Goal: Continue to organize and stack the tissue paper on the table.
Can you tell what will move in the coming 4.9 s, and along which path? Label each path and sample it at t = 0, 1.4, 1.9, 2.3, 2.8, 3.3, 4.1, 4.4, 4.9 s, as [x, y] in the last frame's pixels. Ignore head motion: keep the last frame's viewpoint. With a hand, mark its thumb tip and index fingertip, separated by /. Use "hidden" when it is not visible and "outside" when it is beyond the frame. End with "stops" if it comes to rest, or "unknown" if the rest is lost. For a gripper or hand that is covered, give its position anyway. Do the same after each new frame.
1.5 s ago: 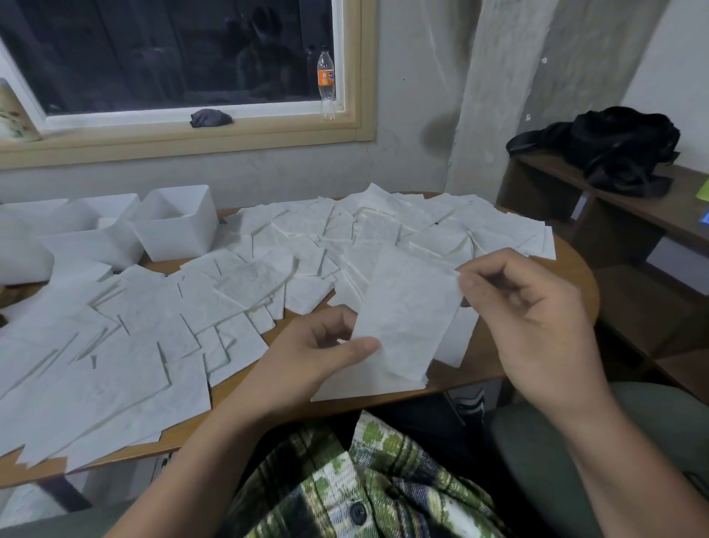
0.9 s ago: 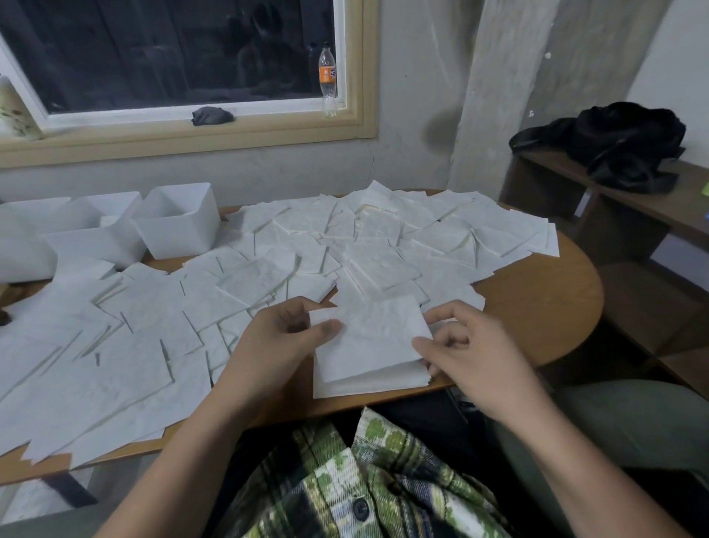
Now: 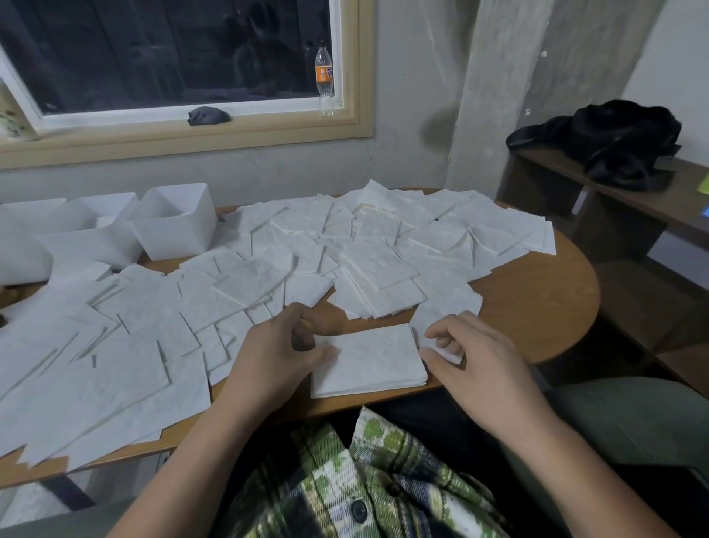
white tissue sheet: [445, 316] [404, 305] [368, 325] [367, 354] [367, 360] stops
white tissue sheet: hidden hidden hidden hidden [441, 279] [440, 280] [441, 282] [383, 302] [355, 343]
left hand: [334, 349]/[324, 331] [335, 331]/[334, 312] [329, 327]/[324, 310] [323, 337]/[319, 316] [323, 349]/[316, 326] [323, 343]/[319, 324] [326, 337]/[325, 326] [341, 341]/[335, 312] [347, 345]/[348, 338]
right hand: [426, 355]/[430, 348] [428, 307]/[430, 307] [417, 315]/[424, 312] [409, 350]/[420, 332] [424, 331]/[429, 326] [433, 297]/[438, 296] [456, 306]/[453, 315] [418, 323]/[417, 336] [379, 347]/[376, 358]

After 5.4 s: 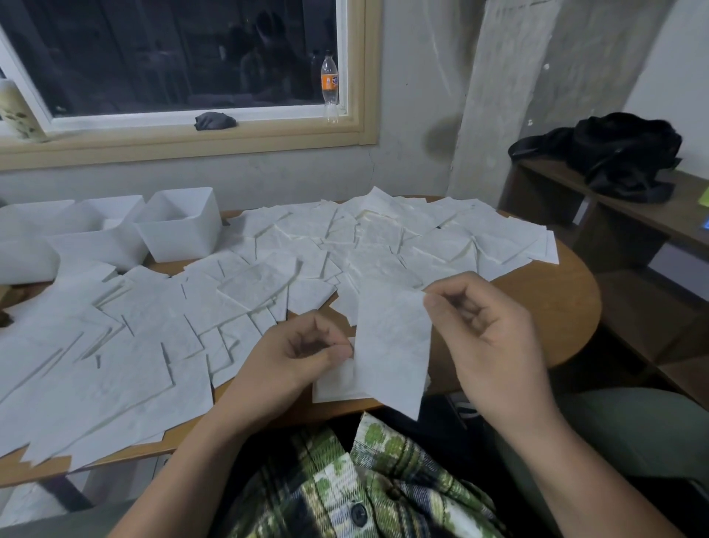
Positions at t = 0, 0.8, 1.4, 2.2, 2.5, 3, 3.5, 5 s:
white tissue sheet: [393, 346] [387, 327] [370, 356] [375, 365] stops
white tissue sheet: hidden hidden hidden hidden hidden hidden [518, 281] [473, 301]
white tissue sheet: hidden hidden hidden hidden hidden hidden [538, 292] [487, 337]
white tissue sheet: hidden hidden hidden hidden hidden [528, 235] [561, 290] [485, 351]
white tissue sheet: hidden hidden hidden hidden hidden [540, 238] [573, 297] [476, 358]
left hand: [345, 349]/[341, 350] [353, 353]/[348, 360] [325, 334]/[319, 339] [329, 343]/[326, 325] [323, 344]/[323, 332] [326, 340]/[322, 336] [330, 338]/[325, 335] [326, 341]/[324, 341]
right hand: [429, 304]/[425, 311] [437, 292]/[432, 300] [427, 372]/[434, 382] [440, 328]/[453, 340] [486, 276]/[485, 265] [503, 256]/[510, 248] [511, 298]/[507, 282] [496, 338]/[491, 337]

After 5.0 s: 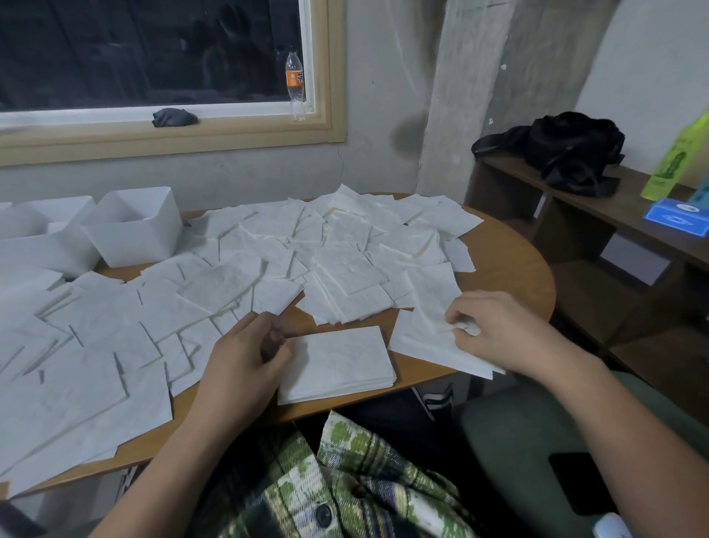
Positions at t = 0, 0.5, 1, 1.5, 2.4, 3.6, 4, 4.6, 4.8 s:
white tissue sheet: [436, 295] [441, 298] [363, 295] [341, 338] [335, 359] [333, 361] [333, 361] hidden hidden
white tissue sheet: [445, 334] [445, 334] [445, 334] [445, 334] [445, 334] [431, 288] [367, 311] [334, 351] [337, 352]
left hand: [291, 341]/[289, 342] [288, 338]/[292, 332] [331, 326]/[319, 291] [297, 337]/[275, 359] [297, 358]/[281, 339] [290, 341]/[288, 326] [311, 314]/[304, 299] [301, 311]/[297, 322] [295, 322]/[288, 331]
right hand: [460, 329]/[454, 329] [456, 298]/[450, 304] [410, 271]/[408, 273] [394, 313]/[395, 300] [385, 338]/[386, 333] [443, 275]/[448, 273] [386, 300]/[391, 300] [370, 336]/[376, 315] [382, 319]/[387, 303]

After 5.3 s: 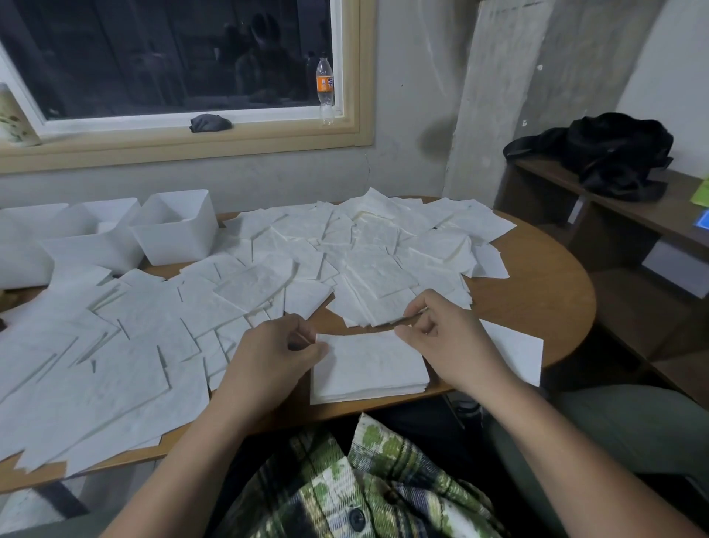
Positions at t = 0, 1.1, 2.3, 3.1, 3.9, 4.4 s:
white tissue sheet: [513, 349] [485, 346] [387, 306] [368, 357] stops
white tissue sheet: [471, 355] [471, 355] [471, 355] [471, 355] [472, 351] [486, 346]
left hand: [323, 343]/[313, 345] [342, 349]/[341, 349] [351, 346]/[338, 333] [325, 350]/[311, 318] [316, 345]/[312, 326] [320, 344]/[318, 331]
right hand: [399, 326]/[410, 320] [545, 393]/[520, 362] [452, 291]/[443, 296] [406, 337]/[411, 329] [475, 392]/[475, 363] [515, 363]/[511, 363]

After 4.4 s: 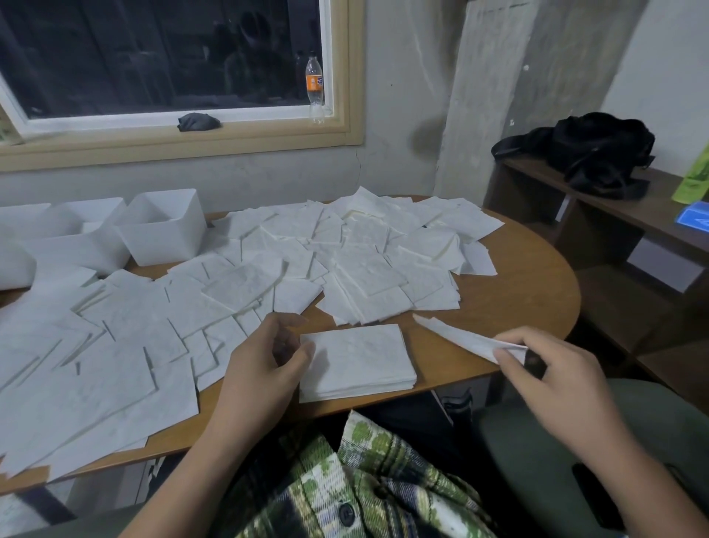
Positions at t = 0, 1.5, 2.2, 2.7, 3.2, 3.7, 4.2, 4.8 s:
stack of white tissues: [358, 363] [358, 363] [356, 367] [354, 338] [350, 342] [356, 335] [356, 333] [353, 341]
white tissue sheet: [471, 341] [356, 355] [354, 362] hidden hidden hidden hidden hidden
left hand: [308, 343]/[307, 329] [306, 344]/[302, 329] [331, 356]/[316, 350] [332, 322]/[321, 303] [322, 335]/[321, 325] [318, 292]/[330, 314] [313, 285]/[329, 298] [348, 354]/[328, 304]
right hand: [502, 358]/[497, 358] [398, 330]/[407, 322] [385, 363]/[398, 322] [379, 340]/[391, 299] [370, 347]/[384, 286] [383, 293]/[379, 302] [388, 289]/[380, 294] [369, 368]/[388, 302]

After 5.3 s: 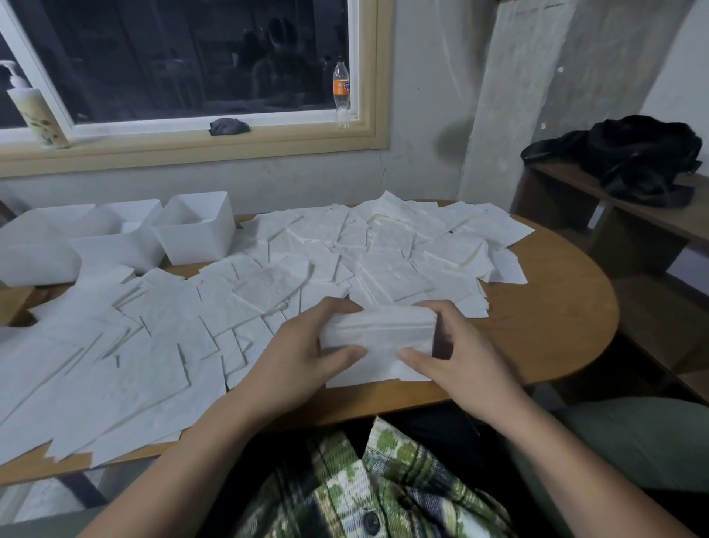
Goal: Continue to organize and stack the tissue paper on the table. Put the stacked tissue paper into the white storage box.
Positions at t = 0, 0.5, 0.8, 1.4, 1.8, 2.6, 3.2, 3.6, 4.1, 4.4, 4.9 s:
stack of white tissues: [379, 345] [328, 281] [264, 237] [183, 184] [155, 189] [44, 222] [49, 245] hidden hidden hidden hidden
left hand: [360, 343]/[359, 314] [293, 260]/[297, 265] [227, 229]/[232, 232] [161, 171]/[149, 166] [128, 180]/[122, 175] [17, 218]/[12, 210] [30, 248]/[20, 239] [73, 200]/[69, 197] [219, 208]/[220, 207] [304, 246]/[305, 242] [363, 342]/[364, 336]
right hand: [403, 352]/[411, 315] [356, 237]/[372, 264] [278, 194]/[291, 210] [151, 145]/[160, 152] [139, 157]/[150, 164] [60, 196]/[59, 190] [72, 207]/[64, 211] [110, 184]/[100, 185] [261, 212]/[250, 211] [353, 264]/[341, 261] [401, 333]/[398, 318]

